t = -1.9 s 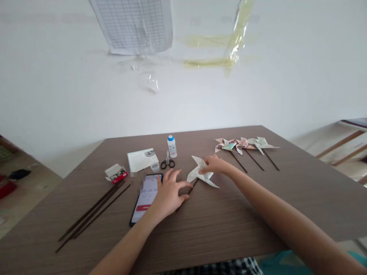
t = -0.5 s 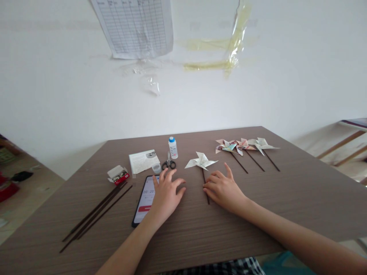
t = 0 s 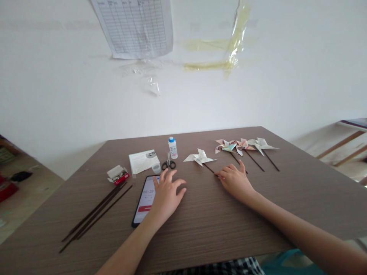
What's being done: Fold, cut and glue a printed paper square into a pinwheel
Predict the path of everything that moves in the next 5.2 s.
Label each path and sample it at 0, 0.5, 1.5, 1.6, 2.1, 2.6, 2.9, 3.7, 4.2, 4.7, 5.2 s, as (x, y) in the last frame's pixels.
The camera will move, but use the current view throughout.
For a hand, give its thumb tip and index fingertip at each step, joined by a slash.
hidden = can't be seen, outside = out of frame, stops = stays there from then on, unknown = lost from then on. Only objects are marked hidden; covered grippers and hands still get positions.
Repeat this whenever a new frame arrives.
white paper pinwheel on a brown stick: (202, 160) (203, 156) (207, 149) (211, 147) (216, 147) (217, 146) (220, 145) (216, 146) stops
left hand: (181, 188)/(185, 184) (181, 188)/(185, 185) (181, 189)/(185, 185) (181, 189)/(185, 185) (181, 189)/(185, 186) (182, 190)/(185, 186) (181, 190)/(185, 186) (182, 190)/(185, 186) (187, 194)/(191, 188) (187, 194)/(191, 187) (175, 177)/(179, 173)
right hand: (221, 176)/(214, 177) (224, 167)/(223, 170) (222, 161)/(220, 165) (223, 160)/(220, 163) (228, 160)/(225, 160) (230, 159)/(227, 159) (232, 158)/(229, 158) (227, 161)/(223, 161) (224, 161)/(221, 160) (200, 184)/(193, 176) (201, 184)/(194, 175)

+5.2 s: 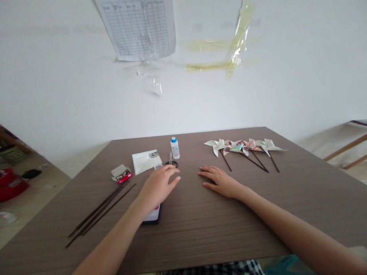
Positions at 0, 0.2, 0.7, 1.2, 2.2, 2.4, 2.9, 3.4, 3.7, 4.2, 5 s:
printed paper square: (147, 160) (147, 160) (149, 158) (149, 156) (146, 155) (152, 151) (178, 158) (189, 173) (192, 176) (197, 180) (196, 181)
left hand: (176, 176)/(181, 173) (151, 162)/(153, 160) (150, 167)/(151, 166) (149, 163)/(149, 168) (145, 155)/(147, 158) (147, 152)/(150, 155) (177, 169)/(182, 171) (192, 186)/(195, 190) (193, 188)/(197, 192) (191, 186)/(197, 179) (192, 186)/(190, 174)
right hand: (203, 184)/(196, 175) (203, 184)/(196, 175) (202, 184)/(196, 175) (202, 185)/(197, 175) (203, 185)/(197, 175) (203, 185)/(197, 175) (208, 176)/(202, 173) (208, 172)/(203, 170) (208, 172)/(203, 170) (208, 176)/(202, 174) (198, 189)/(193, 174)

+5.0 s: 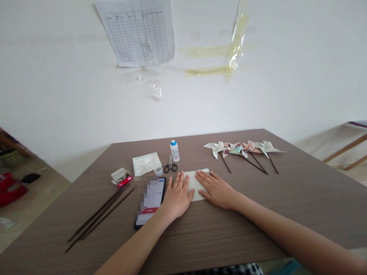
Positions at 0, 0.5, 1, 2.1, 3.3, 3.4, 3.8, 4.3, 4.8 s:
printed paper square: (196, 184) (196, 185) (196, 185) (197, 183) (199, 183) (199, 183) (196, 179) stops
left hand: (191, 189)/(190, 177) (190, 188)/(184, 175) (191, 189)/(196, 179) (189, 188)/(193, 179) (193, 194)/(192, 187) (193, 192)/(191, 188) (188, 186)/(185, 190) (183, 184)/(188, 175) (185, 185)/(191, 181)
right hand: (198, 192)/(192, 177) (201, 189)/(199, 172) (200, 189)/(191, 179) (203, 188)/(194, 180) (212, 194)/(202, 183) (212, 190)/(203, 183) (209, 178)/(211, 183) (208, 178)/(202, 171) (207, 180)/(203, 177)

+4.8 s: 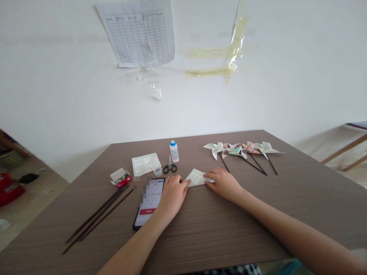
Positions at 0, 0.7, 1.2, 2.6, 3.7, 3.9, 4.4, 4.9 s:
left hand: (184, 186)/(190, 182) (183, 185)/(189, 183) (183, 186)/(188, 185) (182, 186)/(188, 187) (188, 182)/(185, 187) (190, 184)/(187, 185) (190, 182)/(192, 180) (186, 186)/(195, 181)

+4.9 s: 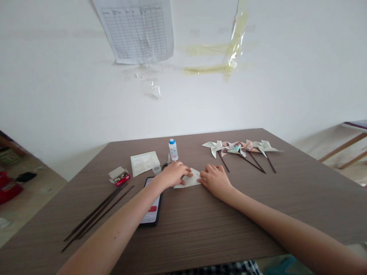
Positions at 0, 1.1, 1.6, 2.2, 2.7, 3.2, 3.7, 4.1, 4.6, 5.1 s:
left hand: (185, 184)/(193, 180) (174, 191)/(193, 178) (171, 189)/(193, 178) (173, 191)/(193, 178) (173, 191)/(192, 179) (174, 192)/(193, 177) (181, 186)/(191, 181) (190, 187)/(190, 183) (193, 188)/(191, 184) (187, 190)/(190, 183)
right hand: (199, 179)/(201, 178) (201, 179)/(202, 178) (186, 182)/(197, 173) (202, 179)/(205, 171) (211, 178)/(208, 171) (217, 181)/(206, 171) (209, 179)/(201, 174) (196, 185)/(193, 179) (195, 187)/(193, 179) (200, 187)/(193, 179)

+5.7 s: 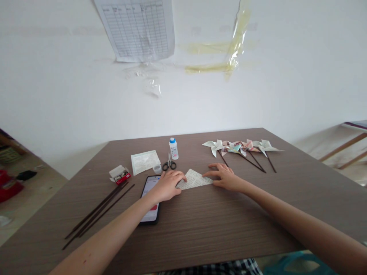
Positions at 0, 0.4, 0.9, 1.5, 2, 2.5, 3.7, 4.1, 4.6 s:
left hand: (177, 190)/(186, 184) (171, 192)/(185, 183) (178, 189)/(186, 185) (190, 187)/(186, 184) (181, 190)/(185, 184) (170, 192)/(184, 184) (166, 192)/(183, 181) (169, 191)/(180, 182) (175, 189)/(180, 186)
right hand: (213, 183)/(202, 177) (216, 182)/(203, 176) (204, 182)/(202, 178) (194, 185)/(202, 173) (203, 185)/(204, 176) (213, 184)/(204, 175) (209, 175)/(204, 174) (206, 180)/(203, 176) (207, 180)/(203, 176)

